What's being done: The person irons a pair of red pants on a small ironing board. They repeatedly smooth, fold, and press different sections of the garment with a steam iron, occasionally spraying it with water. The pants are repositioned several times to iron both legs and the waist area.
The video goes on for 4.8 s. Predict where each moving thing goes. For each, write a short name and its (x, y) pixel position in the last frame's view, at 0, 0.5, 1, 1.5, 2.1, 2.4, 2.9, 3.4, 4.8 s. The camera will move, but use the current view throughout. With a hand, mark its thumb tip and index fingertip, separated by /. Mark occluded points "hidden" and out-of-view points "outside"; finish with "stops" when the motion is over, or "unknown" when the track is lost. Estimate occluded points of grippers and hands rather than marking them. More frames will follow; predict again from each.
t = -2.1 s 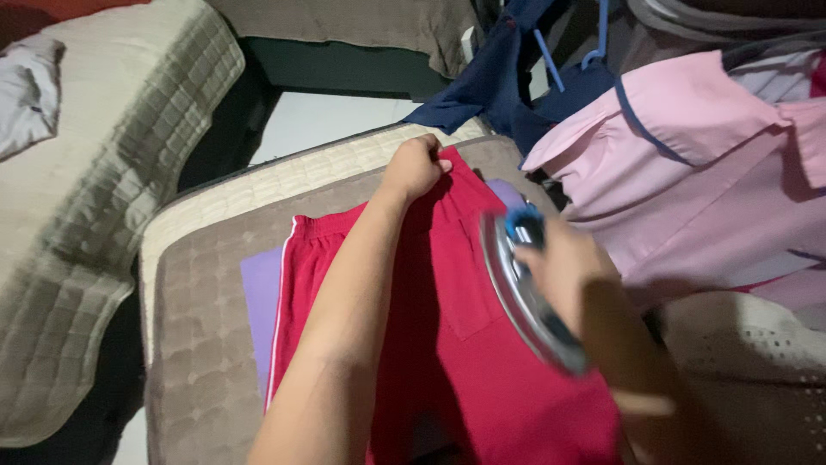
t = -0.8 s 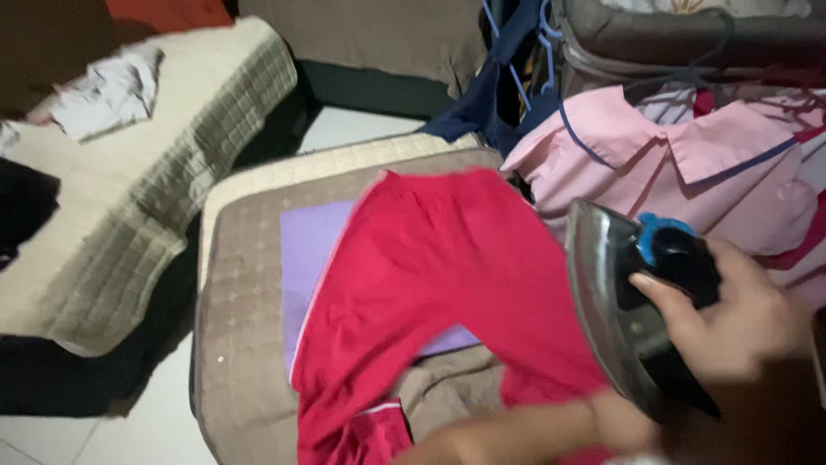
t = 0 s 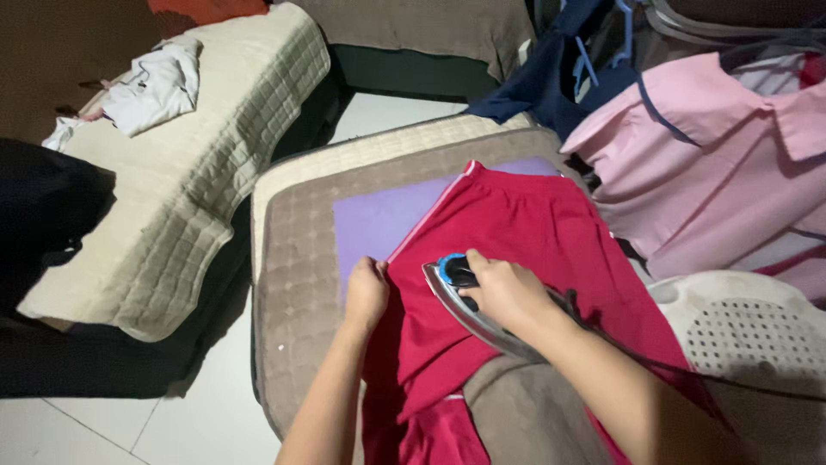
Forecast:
red pants: (516, 258) (491, 302) (496, 301) (511, 287) (492, 292) (499, 291) (497, 291) (501, 301) (485, 205)
black and blue steam iron: (480, 307) (478, 234) (454, 296) (426, 325) (574, 221) (761, 247) (803, 311) (780, 334) (780, 334)
left hand: (382, 261)/(378, 269) (376, 257)/(373, 265) (360, 314)/(359, 320) (342, 319)/(352, 319) (345, 320)/(353, 324) (353, 317)/(349, 327) (367, 313)/(351, 314) (407, 266)/(388, 269) (397, 264)/(382, 255)
right hand: (466, 289)/(476, 251) (464, 223)/(472, 196) (438, 287)/(433, 258) (402, 322)/(416, 300) (565, 194)/(596, 176) (770, 243)/(792, 231) (807, 332)/outside (654, 322)/(685, 321) (432, 235)/(451, 238)

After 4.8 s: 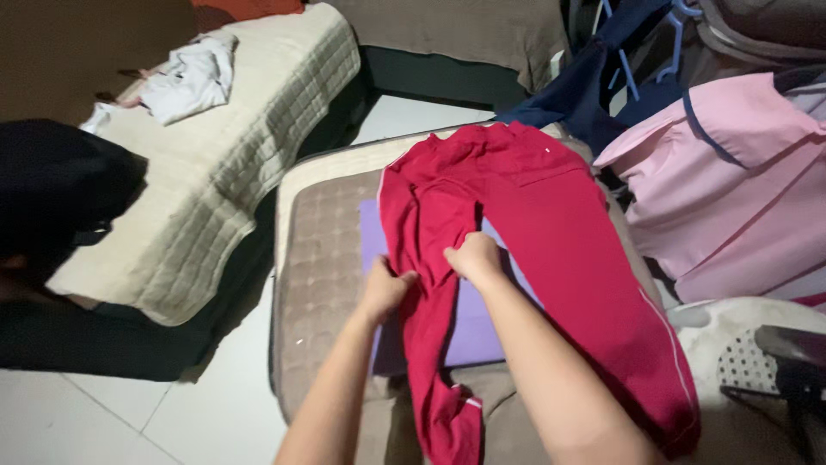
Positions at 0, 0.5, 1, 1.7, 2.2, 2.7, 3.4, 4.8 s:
red pants: (503, 220) (487, 253) (500, 263) (504, 294) (488, 271) (482, 251) (490, 257) (485, 264)
black and blue steam iron: (798, 368) (798, 368) (798, 368) (798, 368) (798, 368) (798, 368) (798, 368) (535, 342)
left hand: (411, 273)/(396, 263) (408, 352)/(407, 327) (443, 356)/(417, 347) (405, 427)/(404, 412) (383, 300)/(372, 290) (386, 188)/(386, 173) (440, 290)/(416, 258) (393, 298)/(368, 303)
right hand: (447, 246)/(466, 250) (463, 318)/(461, 311) (495, 361)/(498, 351) (515, 430)/(489, 407) (503, 269)/(503, 260) (513, 188)/(535, 153) (483, 276)/(502, 244) (529, 307)/(543, 257)

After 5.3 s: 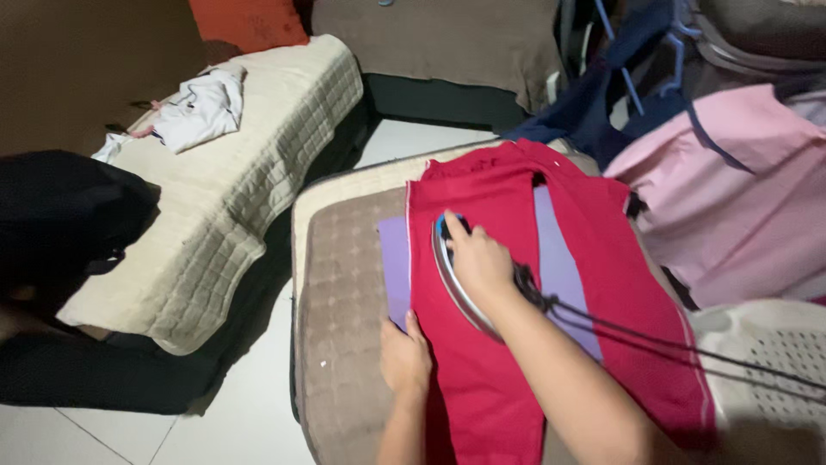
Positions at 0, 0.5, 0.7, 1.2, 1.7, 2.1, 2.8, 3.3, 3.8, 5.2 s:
red pants: (523, 252) (523, 252) (523, 252) (523, 252) (523, 252) (523, 252) (523, 252) (507, 268) (502, 217) (501, 239)
black and blue steam iron: (471, 278) (475, 331) (462, 304) (478, 327) (486, 235) (529, 344) (488, 348) (661, 368) (797, 394) (738, 335)
left hand: (410, 312)/(392, 319) (396, 326)/(386, 320) (388, 330)/(385, 322) (384, 328)/(383, 320) (412, 321)/(388, 318) (408, 323)/(403, 329) (398, 325)/(397, 331) (426, 283)/(406, 283) (438, 266)/(424, 257) (451, 221)/(438, 210)
right hand: (451, 243)/(451, 213) (441, 291)/(443, 259) (432, 270)/(434, 239) (447, 295)/(447, 260) (473, 199)/(479, 172) (514, 301)/(526, 267) (473, 320)/(474, 282) (649, 343)/(676, 339) (787, 361)/(812, 357) (708, 317)/(737, 315)

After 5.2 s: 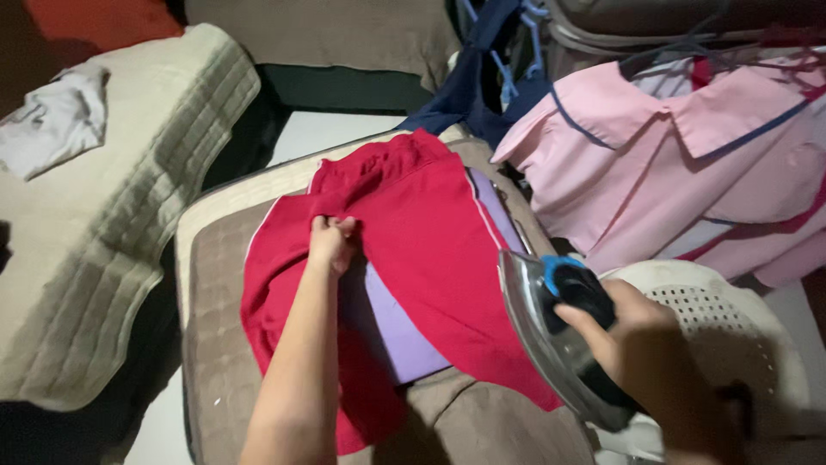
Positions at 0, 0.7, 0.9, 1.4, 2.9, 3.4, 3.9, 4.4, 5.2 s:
red pants: (400, 239) (369, 247) (369, 257) (385, 252) (412, 266) (407, 285) (418, 305) (402, 365) (409, 299)
black and blue steam iron: (568, 336) (422, 292) (396, 261) (453, 275) (795, 366) (764, 381) outside stops
left hand: (352, 225)/(338, 214) (490, 397)/(479, 379) (502, 401)/(492, 386) (500, 413)/(502, 406) (476, 378)/(474, 378) (486, 393)/(475, 383) (379, 412)/(374, 392) outside (318, 264)/(299, 265)
right hand: (558, 312)/(586, 304) (408, 258)/(431, 241) (379, 238)/(383, 202) (443, 238)/(453, 203) (765, 372)/(812, 366) (733, 386)/(778, 386) (554, 413)/(581, 384) outside (460, 216)/(482, 204)

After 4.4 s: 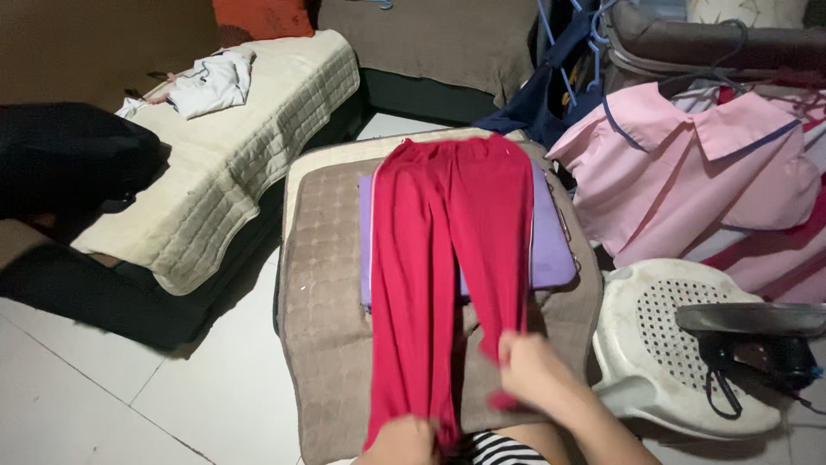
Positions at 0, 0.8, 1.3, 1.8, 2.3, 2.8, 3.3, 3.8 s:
red pants: (449, 252) (453, 244) (458, 223) (492, 271) (438, 318) (490, 289) (449, 217) (444, 304)
left hand: (428, 442)/(428, 433) (387, 203)/(372, 203) (407, 170)/(408, 168) (391, 195)/(400, 176) (412, 193)/(394, 137) (396, 259)/(418, 222) (395, 157)/(397, 146) (439, 268)/(448, 247)
right hand: (510, 367)/(507, 363) (505, 188)/(524, 184) (490, 158)/(490, 157) (587, 215)/(578, 210) (426, 147)/(437, 105) (629, 104)/(667, 59) (583, 194)/(620, 141) (501, 292)/(478, 268)

